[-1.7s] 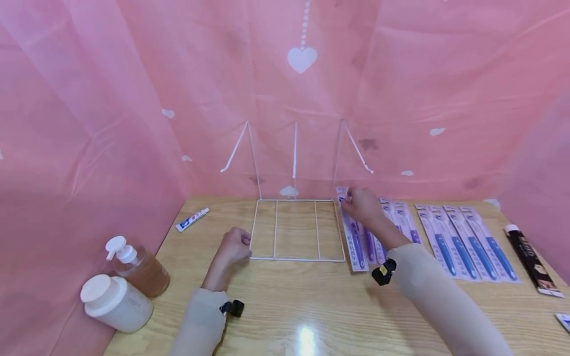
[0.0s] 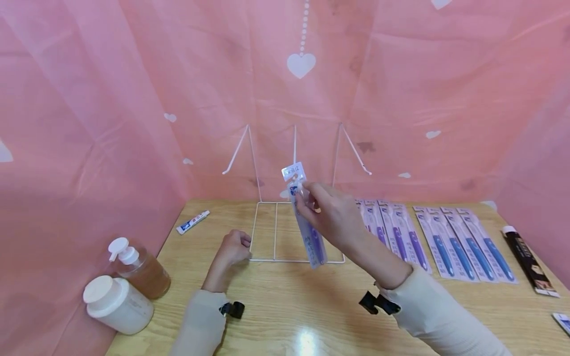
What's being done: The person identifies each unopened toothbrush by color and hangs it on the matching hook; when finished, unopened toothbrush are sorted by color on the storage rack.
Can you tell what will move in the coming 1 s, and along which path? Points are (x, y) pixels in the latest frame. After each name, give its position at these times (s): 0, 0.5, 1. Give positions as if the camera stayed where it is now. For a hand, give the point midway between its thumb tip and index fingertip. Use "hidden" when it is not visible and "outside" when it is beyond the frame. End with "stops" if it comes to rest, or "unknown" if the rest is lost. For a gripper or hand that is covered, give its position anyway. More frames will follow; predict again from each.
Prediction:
packaged purple toothbrush: (305, 216) (299, 204) (294, 185)
right hand: (310, 196) (308, 182) (305, 166)

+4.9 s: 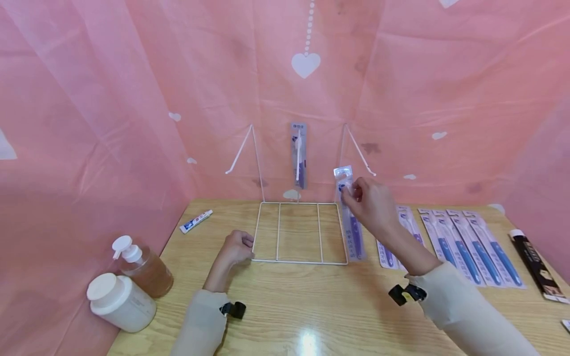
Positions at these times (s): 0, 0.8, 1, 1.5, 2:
packaged purple toothbrush: (349, 214) (313, 213) (307, 214) (303, 211) (298, 190)
right hand: (358, 194) (322, 197) (314, 198) (311, 195) (309, 175)

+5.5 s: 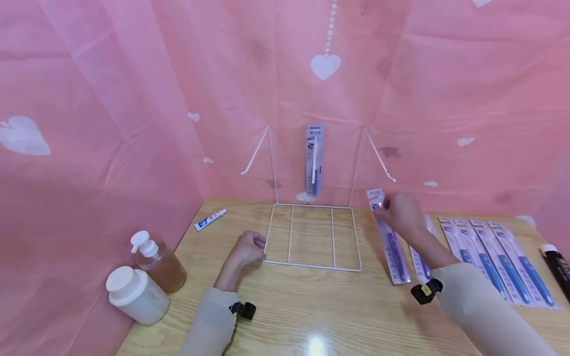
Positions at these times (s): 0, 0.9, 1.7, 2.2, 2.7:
packaged purple toothbrush: (387, 236) (349, 230) (325, 222) (321, 212) (311, 189)
right hand: (391, 212) (357, 212) (332, 205) (330, 197) (323, 173)

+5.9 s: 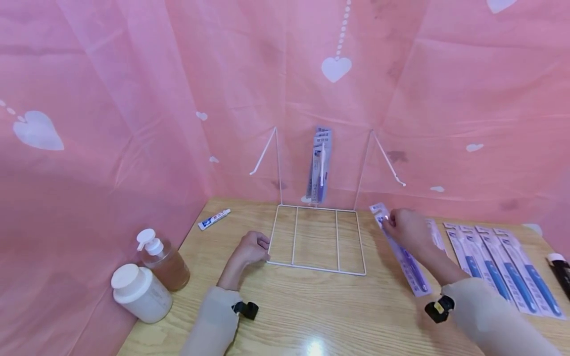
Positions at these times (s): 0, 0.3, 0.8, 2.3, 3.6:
packaged purple toothbrush: (400, 250) (382, 244) (363, 227) (328, 207) (319, 174)
right hand: (399, 224) (383, 221) (369, 211) (338, 191) (341, 177)

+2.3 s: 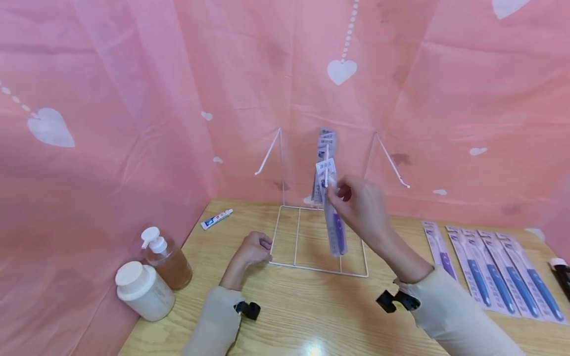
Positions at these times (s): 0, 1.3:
packaged purple toothbrush: (332, 208) (322, 175)
right hand: (342, 192) (344, 179)

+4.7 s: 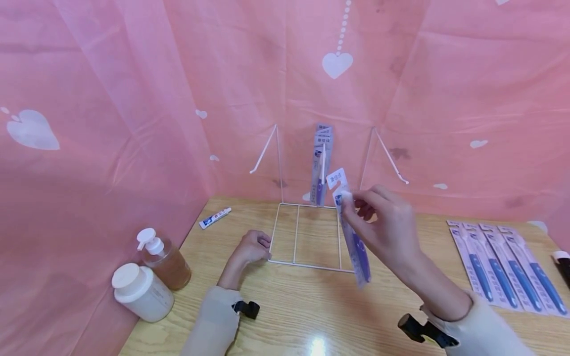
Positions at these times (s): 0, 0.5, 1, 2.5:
packaged purple toothbrush: (350, 226) (336, 224) (327, 213) (319, 178)
right hand: (357, 202) (343, 200) (338, 192) (333, 167)

